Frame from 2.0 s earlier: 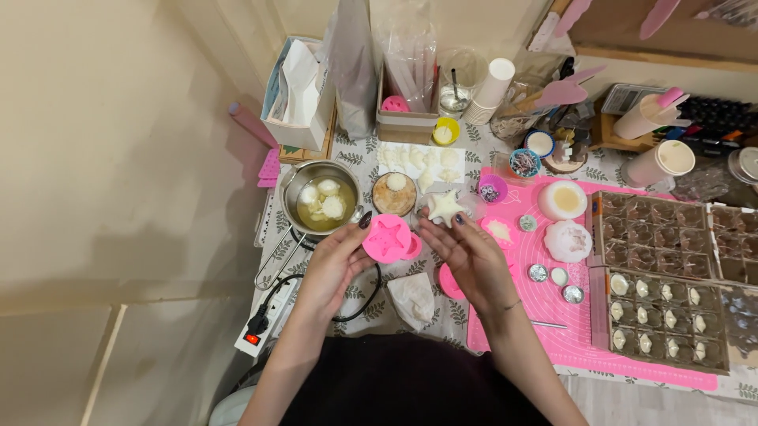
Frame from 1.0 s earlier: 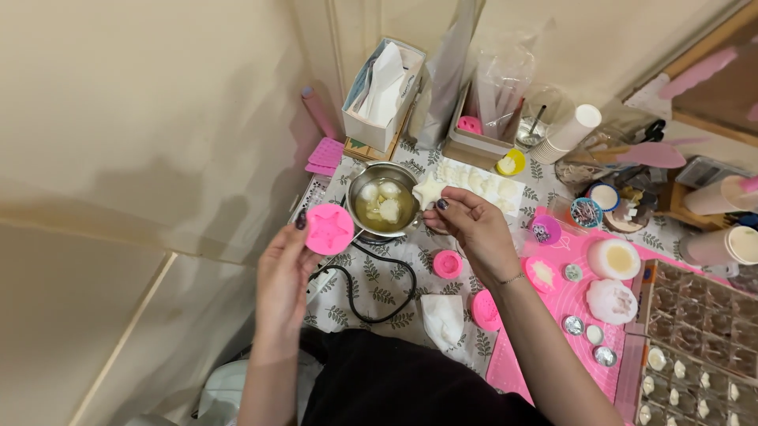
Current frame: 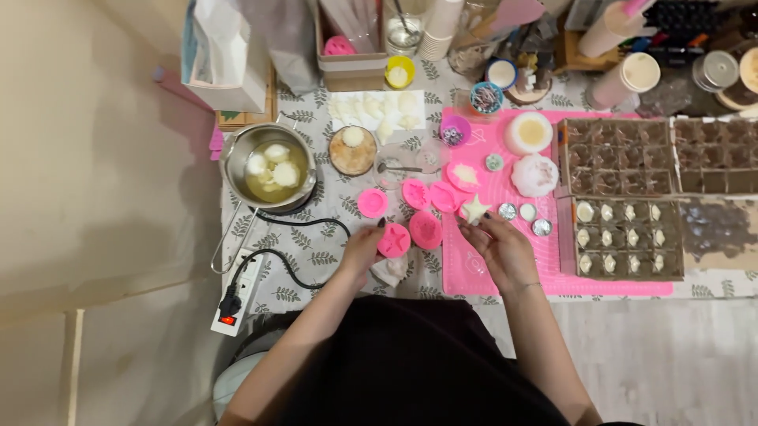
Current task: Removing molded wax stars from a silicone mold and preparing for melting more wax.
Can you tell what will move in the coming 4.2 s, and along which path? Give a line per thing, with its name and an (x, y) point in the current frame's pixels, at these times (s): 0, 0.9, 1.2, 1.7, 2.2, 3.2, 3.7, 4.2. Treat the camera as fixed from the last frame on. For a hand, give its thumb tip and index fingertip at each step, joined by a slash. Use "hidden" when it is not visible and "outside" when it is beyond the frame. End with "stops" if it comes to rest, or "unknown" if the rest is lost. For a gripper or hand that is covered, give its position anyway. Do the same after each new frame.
pink silicone star mold: (394, 240) (476, 249) (475, 236) stops
white wax star: (475, 209) (572, 217) (549, 221) (500, 224) (443, 232) (233, 196) (250, 161) (254, 152)
metal craft knife: (523, 255) (523, 255) (523, 255) (511, 255) (489, 223) (304, 196) (316, 168) (316, 159)
left hand: (382, 230)/(388, 231) (483, 237)/(479, 234) (515, 233)/(508, 227) (489, 231)/(492, 230) (434, 245)/(426, 221) (206, 211)/(211, 173) (226, 174)/(227, 142) (234, 168)/(233, 138)
right hand: (489, 220)/(481, 215) (587, 227)/(577, 219) (565, 223)/(550, 220) (531, 258)/(529, 248) (507, 239)/(508, 231) (286, 211)/(265, 192) (299, 178)/(282, 161) (302, 167)/(285, 150)

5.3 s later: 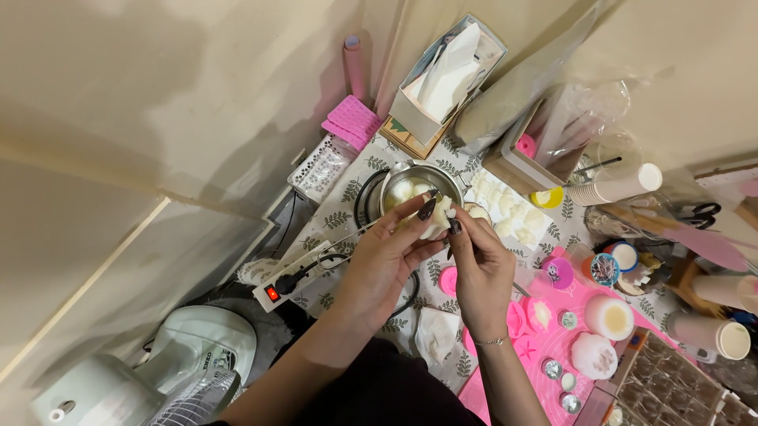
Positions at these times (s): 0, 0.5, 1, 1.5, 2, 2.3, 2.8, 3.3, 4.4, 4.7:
white wax star: (439, 215) (429, 206) (431, 201) (430, 194) (432, 191) (429, 189) (440, 196) (443, 201) (434, 203) (426, 199)
metal craft knife: (451, 231) (455, 212) (441, 224) (448, 225) (451, 221) (453, 210) (454, 217) (456, 215) (450, 206) (451, 196)
left hand: (419, 218)/(429, 200) (413, 209)/(421, 199) (417, 201)/(417, 186) (419, 188)/(426, 167) (421, 186)/(423, 178) (418, 185)/(420, 167) (424, 193)/(434, 178) (426, 196)/(438, 184) (417, 202)/(430, 204) (411, 201)/(423, 202)
right hand: (453, 230)/(452, 205) (459, 214)/(456, 191) (437, 222)/(437, 212) (441, 223)/(440, 210) (437, 226)/(444, 225) (456, 214)/(448, 195) (460, 226)/(451, 205) (462, 226)/(455, 205) (459, 214)/(454, 195) (459, 206)/(456, 188)

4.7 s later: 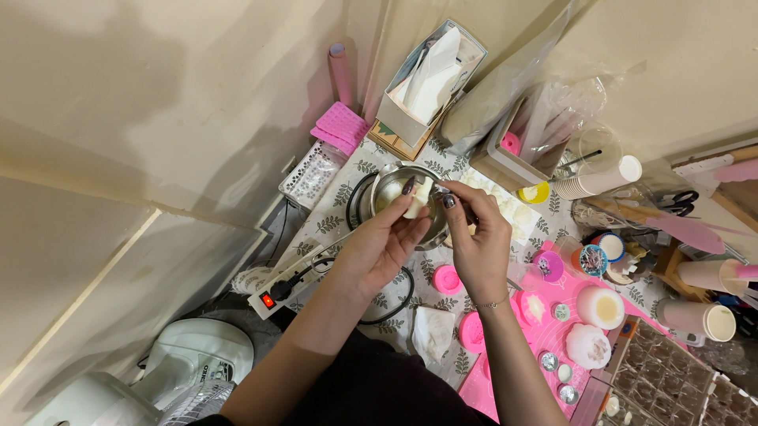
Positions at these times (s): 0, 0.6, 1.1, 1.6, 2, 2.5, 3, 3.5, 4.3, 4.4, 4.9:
white wax star: (418, 198) (419, 183) (418, 188) (425, 185) (438, 193) stops
metal craft knife: (442, 193) (435, 208) (440, 219) (456, 199) (455, 208) (453, 209) (453, 204) (452, 192) (460, 201) (459, 205) (454, 207)
left hand: (403, 200)/(415, 200) (407, 193)/(407, 161) (403, 188)/(407, 179) (407, 186)/(417, 172) (420, 190)/(428, 176) (419, 192)/(431, 181) (421, 192)/(433, 189) (421, 195)/(432, 194) (419, 181)/(429, 174) (420, 179)/(432, 174) (422, 182)/(435, 178)
right hand: (450, 203)/(446, 185) (437, 218)/(432, 202) (435, 224)/(436, 222) (466, 204)/(450, 185) (468, 217)/(456, 201) (460, 219)/(452, 203) (461, 213)/(455, 198) (459, 199)/(454, 186) (470, 208)/(459, 191) (469, 212)/(457, 199) (461, 213)/(452, 203)

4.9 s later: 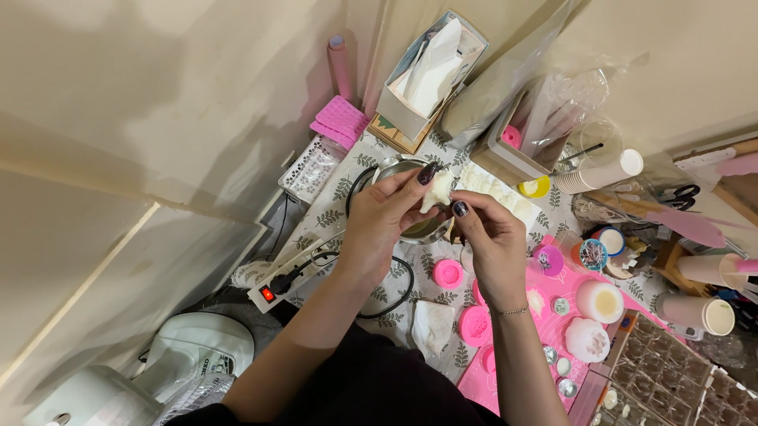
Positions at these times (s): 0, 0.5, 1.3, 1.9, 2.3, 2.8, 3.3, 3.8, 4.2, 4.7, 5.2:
metal craft knife: (452, 202) (453, 196) (456, 182) (468, 198) (463, 205) (459, 209) (451, 208) (451, 200) (450, 198) stops
left hand: (421, 177)/(434, 174) (422, 180)/(436, 179) (420, 191)/(435, 191) (417, 185)/(428, 173) (427, 191)/(434, 180) (426, 192)/(432, 184) (426, 182)/(434, 164) (427, 176)/(435, 160) (429, 179)/(439, 167) (422, 180)/(438, 174) (423, 184)/(435, 184)
right hand: (460, 209)/(451, 198) (459, 203)/(454, 190) (465, 194)/(463, 175) (474, 208)/(465, 185) (471, 212)/(461, 193) (467, 213)/(458, 195) (461, 216)/(452, 200) (460, 207)/(452, 193) (458, 206)/(451, 191) stops

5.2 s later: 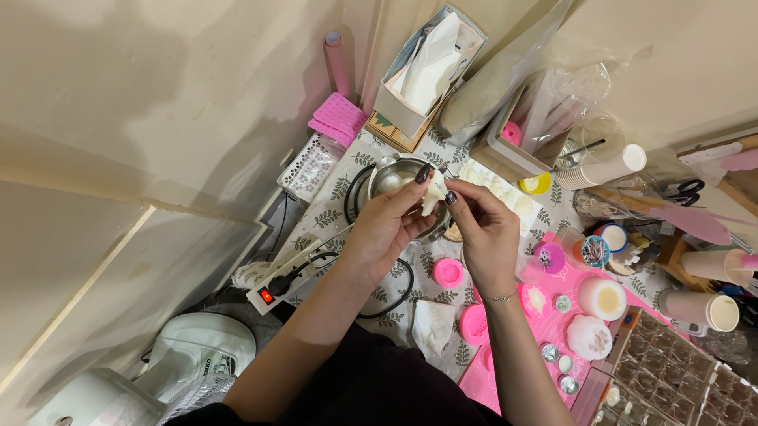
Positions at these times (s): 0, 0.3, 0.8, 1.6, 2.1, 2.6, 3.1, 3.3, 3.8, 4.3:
white wax star: (434, 191) (431, 194) (421, 195) (418, 180) (421, 182) (421, 194) (543, 206) (575, 222) (550, 232) (530, 227)
metal craft knife: (448, 191) (448, 187) (438, 187) (443, 206) (474, 189) (469, 198) (584, 222) (608, 229) (568, 222) (572, 221)
left hand: (420, 183)/(433, 182) (417, 187)/(427, 191) (407, 190)/(413, 194) (391, 168)/(415, 169) (395, 173)/(417, 171) (404, 181)/(419, 180) (406, 186)/(416, 175) (406, 180)/(415, 173) (410, 176)/(418, 174) (406, 179)/(406, 168)
right hand: (453, 200)/(448, 184) (451, 198)/(448, 181) (448, 194)/(444, 178) (438, 213)/(443, 201) (452, 194)/(447, 180) (448, 199)/(443, 192) (569, 215)/(565, 209) (592, 227)/(596, 225) (567, 224)/(571, 225) (558, 220)/(560, 220)

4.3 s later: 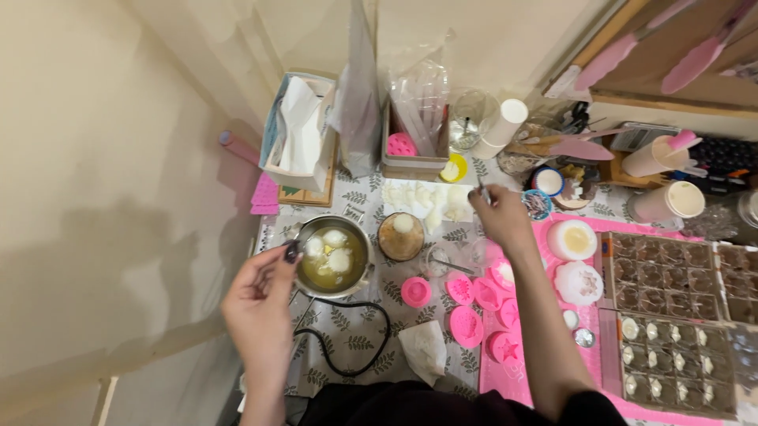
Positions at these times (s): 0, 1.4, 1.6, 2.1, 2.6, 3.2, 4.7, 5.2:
metal craft knife: (483, 192) (349, 356) (344, 352) (393, 347) (421, 383) (441, 384) stops
left hand: (290, 258)/(289, 246) (337, 313)/(342, 301) (331, 301)/(337, 293) (314, 275)/(303, 275) (319, 267)/(315, 267) (312, 273)/(309, 264) (317, 295)/(310, 280) (319, 293)/(312, 279)
right hand: (471, 198)/(476, 195) (358, 334)/(353, 317) (356, 329)/(352, 314) (404, 338)/(399, 326) (423, 374)/(424, 365) (392, 350)/(392, 341) (342, 296)/(344, 289) (340, 294)/(343, 287)

